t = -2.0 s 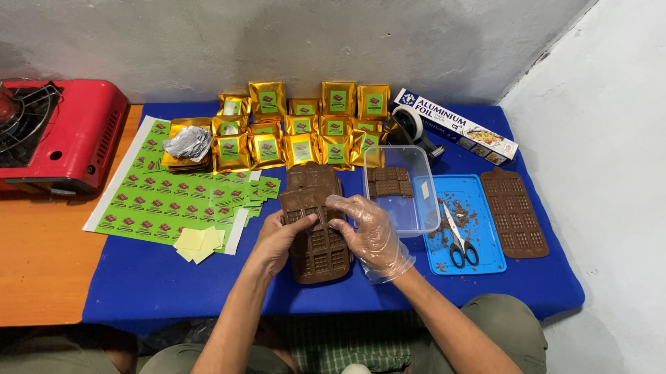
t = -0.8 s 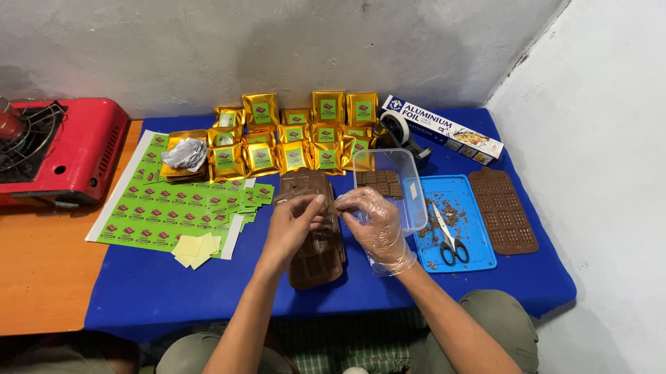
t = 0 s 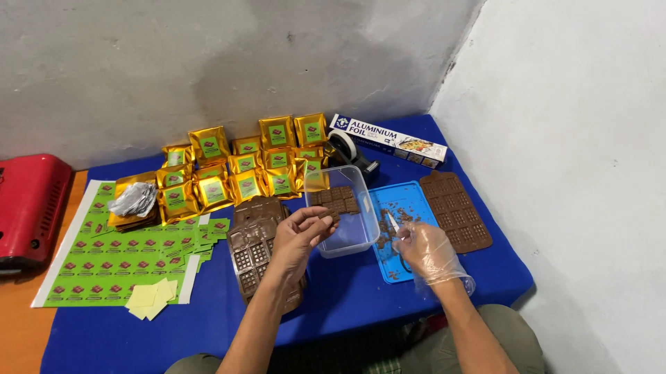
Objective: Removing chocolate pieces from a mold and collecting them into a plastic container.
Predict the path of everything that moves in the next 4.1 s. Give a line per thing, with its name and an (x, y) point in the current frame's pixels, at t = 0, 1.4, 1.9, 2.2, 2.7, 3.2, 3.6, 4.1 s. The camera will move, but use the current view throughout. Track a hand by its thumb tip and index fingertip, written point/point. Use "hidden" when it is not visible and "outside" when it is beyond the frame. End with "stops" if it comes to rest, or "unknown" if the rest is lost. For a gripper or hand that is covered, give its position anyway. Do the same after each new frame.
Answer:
small chocolate piece: (333, 219) (381, 210) (382, 211) (383, 211) (389, 210) stops
black-handled scissors: (400, 233) (402, 243) (413, 242) (411, 241) (411, 241) (408, 243) stops
left hand: (330, 219)/(327, 210) (379, 211)/(377, 203) (376, 211)/(378, 202) (378, 211)/(378, 202) (384, 211)/(385, 202) stops
right hand: (397, 243)/(400, 238) (399, 258)/(403, 248) (407, 247)/(400, 249) (405, 250)/(401, 248) (405, 255)/(400, 249) (405, 258)/(398, 251) (401, 260)/(397, 252) (399, 262)/(397, 253)

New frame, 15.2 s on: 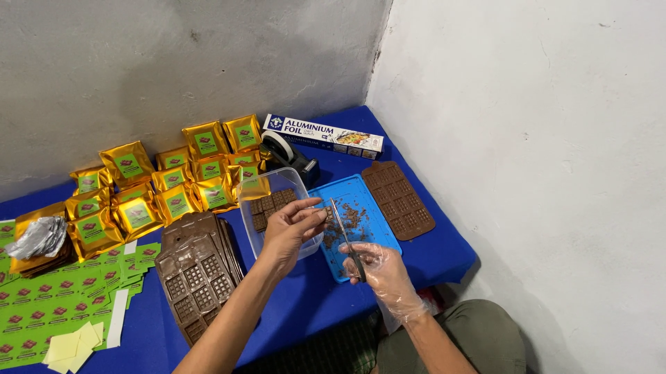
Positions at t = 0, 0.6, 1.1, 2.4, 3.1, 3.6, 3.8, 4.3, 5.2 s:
small chocolate piece: (326, 215) (316, 209) (320, 208) (323, 210) (322, 211) (324, 213) (324, 215) (317, 212) (326, 234)
left hand: (323, 215)/(320, 202) (314, 208)/(314, 195) (318, 212)/(317, 199) (319, 212)/(319, 201) (321, 213)/(319, 202) (324, 217)/(324, 204) (324, 215)/(323, 203) (318, 217)/(316, 203) (333, 237)/(353, 213)
right hand: (345, 264)/(340, 252) (344, 267)/(337, 254) (343, 272)/(336, 253) (342, 267)/(338, 255) (344, 269)/(336, 254) (346, 264)/(338, 254) (340, 262)/(341, 252) (343, 259)/(355, 244) (354, 257)/(355, 223)

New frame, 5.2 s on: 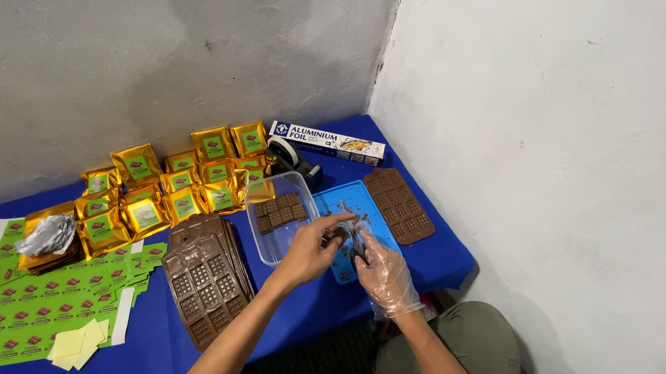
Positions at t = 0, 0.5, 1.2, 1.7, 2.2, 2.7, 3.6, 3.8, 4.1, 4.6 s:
small chocolate piece: (331, 235) hidden hidden hidden (307, 211) (290, 222) (249, 217) (257, 214) (255, 211) (288, 209)
black-handled scissors: (354, 237) (358, 232) (359, 235) (358, 236) (352, 240) (356, 239) (338, 251) stops
left hand: (338, 238)/(357, 215) (328, 231)/(359, 211) (323, 212)/(351, 187) (321, 215)/(345, 194) (302, 218)/(316, 200) (289, 233)/(291, 212) (259, 221)/(252, 200) (259, 221)/(252, 201) (257, 219)/(250, 200) (217, 225)/(210, 208)
right hand: (357, 259)/(359, 226) (362, 258)/(364, 225) (363, 258)/(363, 230) (360, 259)/(360, 231) (348, 258)/(357, 247) (362, 256)/(366, 242) (311, 234)/(311, 220) (257, 218)/(266, 205) (254, 213)/(262, 206) (285, 205)/(286, 197)

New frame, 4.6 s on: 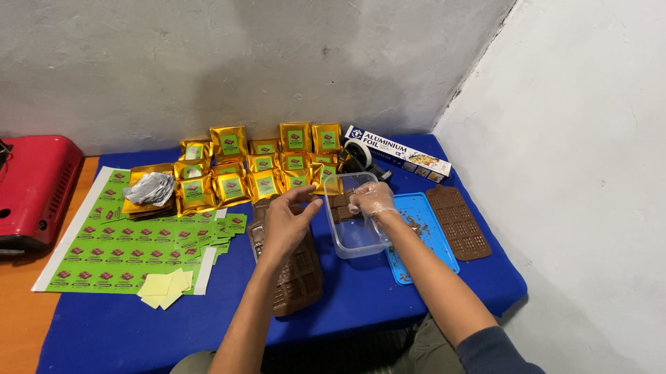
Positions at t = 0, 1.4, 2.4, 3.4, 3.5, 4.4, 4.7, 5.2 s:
left hand: (320, 202)/(312, 186) (281, 206)/(274, 194) (277, 212)/(270, 201) (254, 226)/(246, 219) (260, 224)/(255, 218) (270, 223)/(263, 218) stops
right hand: (351, 202)/(352, 194) (347, 201)/(347, 195) (354, 193)/(350, 194) (290, 246)/(286, 235) (289, 248)/(284, 234) (287, 241)/(281, 225) stops

